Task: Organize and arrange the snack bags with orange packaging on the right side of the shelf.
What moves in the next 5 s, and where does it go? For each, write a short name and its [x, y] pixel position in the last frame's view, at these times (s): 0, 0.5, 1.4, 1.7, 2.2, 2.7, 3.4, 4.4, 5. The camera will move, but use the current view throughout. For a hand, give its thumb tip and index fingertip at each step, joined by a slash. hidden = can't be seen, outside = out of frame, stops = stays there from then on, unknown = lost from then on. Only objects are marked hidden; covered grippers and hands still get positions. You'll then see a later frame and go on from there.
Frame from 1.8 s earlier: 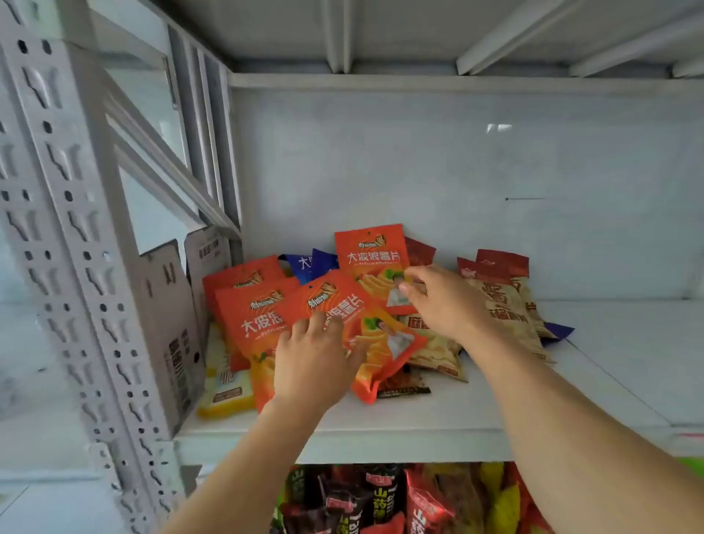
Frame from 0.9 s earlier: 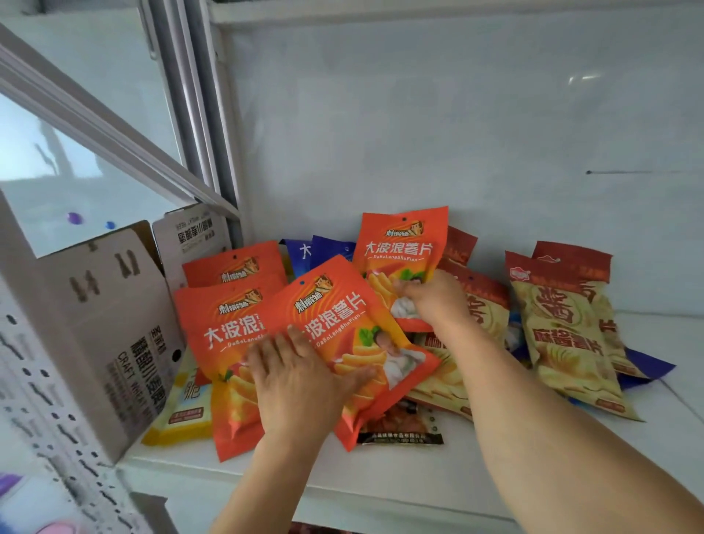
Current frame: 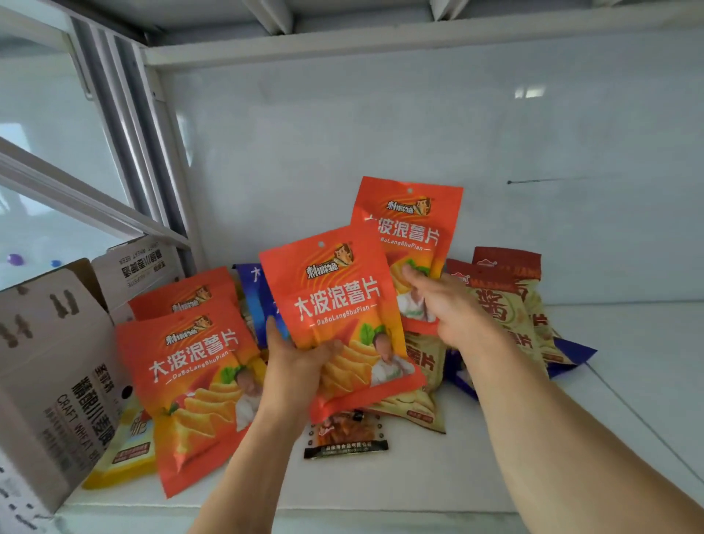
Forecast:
orange chip bag: [341, 319] [520, 383] outside outside outside outside outside stops
orange chip bag: [405, 251] [598, 306] outside outside outside outside outside stops
left hand: [339, 346]/[300, 313] [501, 400]/[498, 369] outside outside outside outside outside [516, 391]/[516, 389] [289, 345]/[251, 329]
right hand: [399, 264]/[407, 287] [591, 321]/[589, 338] outside outside outside outside outside [548, 332]/[532, 331] [301, 302]/[290, 301]

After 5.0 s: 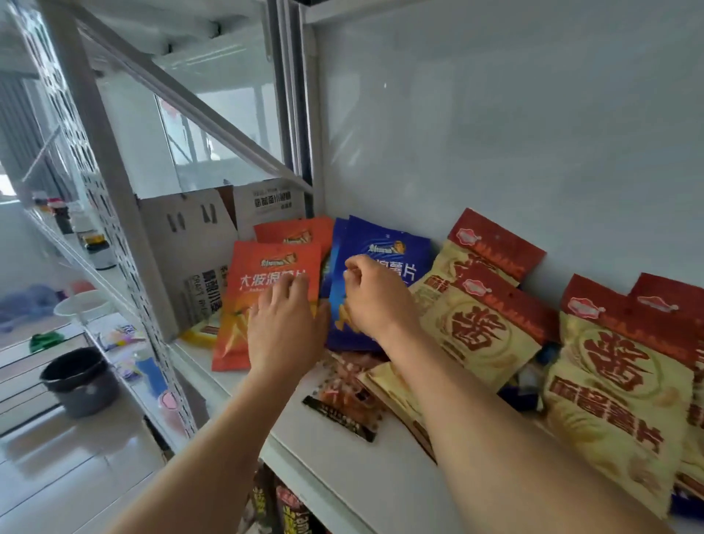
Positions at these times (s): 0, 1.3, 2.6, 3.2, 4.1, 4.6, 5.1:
orange chip bag: [262, 299] [275, 301] [284, 306] [388, 399] hidden hidden hidden
orange chip bag: [297, 235] [293, 236] [355, 246] [573, 382] hidden hidden hidden
left hand: [326, 300]/[303, 273] [267, 276]/[237, 260] [284, 289]/[278, 270] [390, 372]/[395, 330] unknown
right hand: [349, 264]/[346, 261] [319, 233]/[317, 241] [372, 231]/[366, 245] [638, 362]/[611, 386] unknown

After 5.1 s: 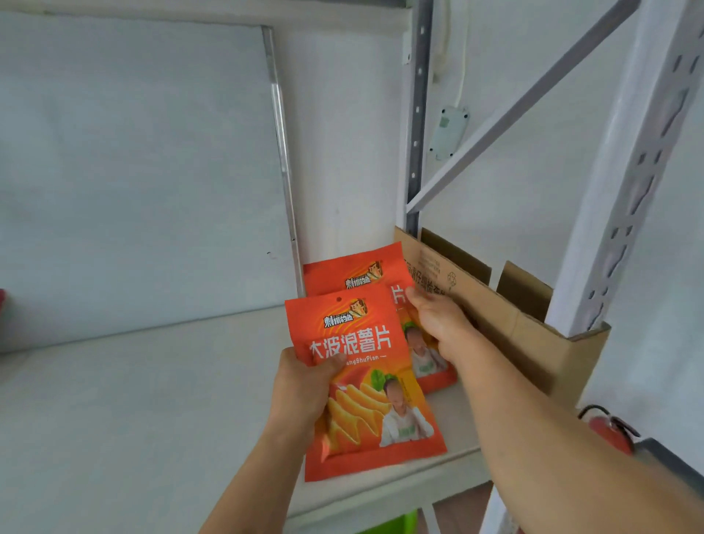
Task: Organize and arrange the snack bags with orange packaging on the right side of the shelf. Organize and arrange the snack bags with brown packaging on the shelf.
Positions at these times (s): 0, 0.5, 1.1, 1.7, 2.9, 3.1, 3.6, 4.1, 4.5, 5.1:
orange chip bag: [363, 380] [390, 363] [380, 347] [386, 343] stops
orange chip bag: [380, 292] [371, 275] [363, 271] stops
tan and brown Majiang chip bag: outside outside outside outside outside outside outside outside [64, 376] [226, 345]
tan and brown Majiang chip bag: outside outside outside outside outside outside outside [6, 331] [161, 308] [274, 297]
left hand: [350, 353]/[326, 351] [371, 340]/[345, 338] [373, 325]/[343, 321] [263, 350]/[252, 339] outside outside outside outside [55, 379]/[56, 364] [229, 342]/[213, 331]
right hand: [407, 282]/[401, 297] [398, 285]/[395, 298] [385, 294]/[395, 293] [324, 303]/[329, 290] outside outside outside outside/[1, 336] [153, 296]/[164, 306] [270, 288]/[278, 292]

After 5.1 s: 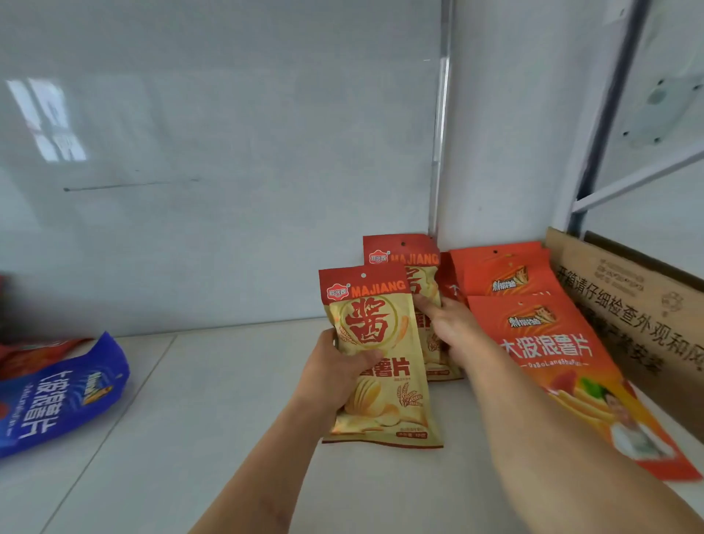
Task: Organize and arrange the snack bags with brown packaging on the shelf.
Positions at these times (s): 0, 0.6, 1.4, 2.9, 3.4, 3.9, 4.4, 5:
tan and brown Majiang chip bag: [380, 355] [415, 347] [402, 353] stops
tan and brown Majiang chip bag: [415, 303] [408, 258] [404, 250] stops
tan and brown Majiang chip bag: outside outside outside outside outside outside outside [166, 417]
left hand: [384, 352]/[361, 337] [415, 341]/[383, 323] [334, 335]/[314, 331] outside outside outside outside [9, 492]/[20, 443]
right hand: [414, 293]/[415, 296] [425, 279]/[420, 295] [371, 285]/[382, 267] outside outside outside outside [196, 379]/[192, 390]

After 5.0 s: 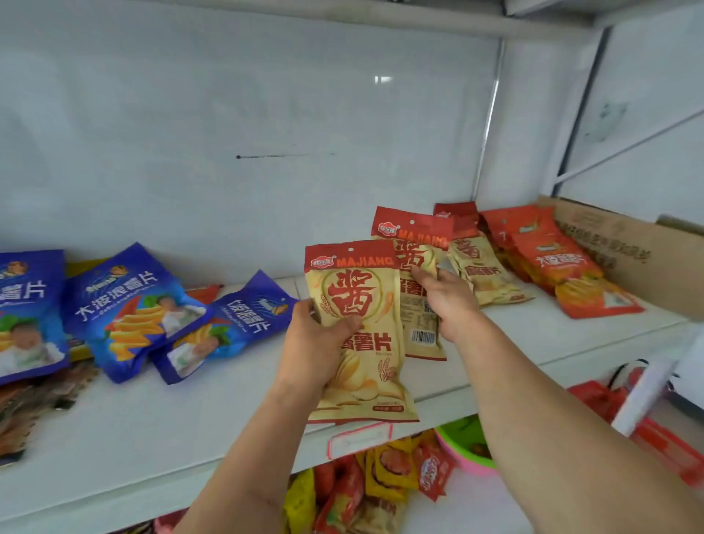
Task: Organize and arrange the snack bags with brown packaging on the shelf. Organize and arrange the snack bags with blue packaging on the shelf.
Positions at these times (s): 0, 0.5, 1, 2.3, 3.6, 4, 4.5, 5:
tan and brown Majiang chip bag: [359, 330] [457, 311] [524, 295] [508, 281] [498, 278] stops
tan and brown Majiang chip bag: [412, 282] [491, 275] [510, 264] [464, 226] stops
blue chip bag: [28, 314] [28, 314] [28, 314] [28, 314] [28, 314] [28, 314] [28, 314] [17, 342]
blue chip bag: [132, 310] [132, 310] [132, 310] [132, 310] [132, 310] [132, 310] [132, 319] [131, 326]
left hand: [361, 315]/[330, 303] [452, 299]/[422, 289] [511, 287]/[482, 280] [508, 274]/[487, 267] [265, 337]/[253, 329] [167, 336]/[157, 339] [72, 312]/[36, 306] outside
right hand: [412, 267]/[411, 273] [493, 257]/[492, 263] [514, 248]/[512, 255] [496, 241]/[493, 243] [287, 319]/[288, 313] [186, 300]/[199, 299] [126, 294]/[164, 277] [98, 316]/[133, 302]

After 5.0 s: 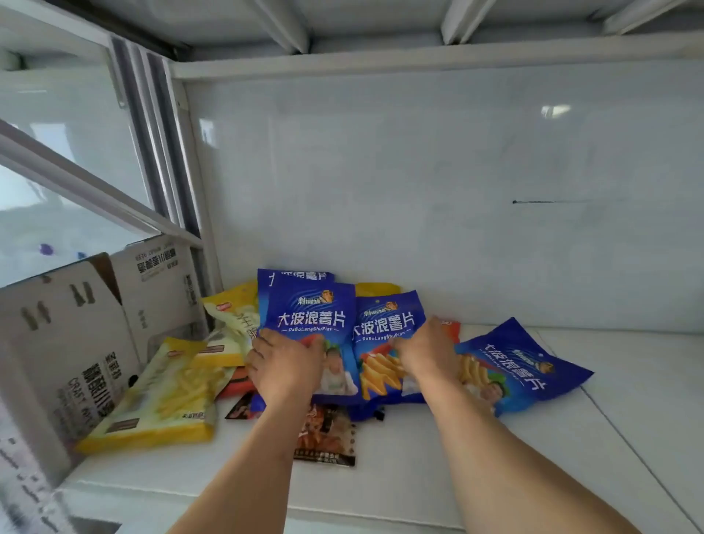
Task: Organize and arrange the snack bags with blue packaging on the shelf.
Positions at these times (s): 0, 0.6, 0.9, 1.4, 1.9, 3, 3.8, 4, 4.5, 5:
blue chip bag: [311, 341] [332, 365] [371, 374] [516, 398] outside outside outside outside outside outside
blue chip bag: [387, 347] [406, 350] [449, 346] [591, 355] outside [690, 305] [668, 299] [676, 296] stops
left hand: [317, 333]/[258, 329] [329, 347]/[293, 342] [366, 355]/[351, 334] [515, 378]/[491, 358] outside/[675, 383] [694, 353]/[659, 346] outside/[665, 341] outside/[657, 340] [598, 352]/[578, 354] [492, 371]/[475, 367]
right hand: [390, 338]/[414, 330] [411, 342]/[426, 346] [452, 340]/[462, 351] [606, 345]/[608, 357] outside outside [690, 315]/[697, 321] [695, 308]/outside [626, 339]/[613, 330] [526, 369]/[535, 392]

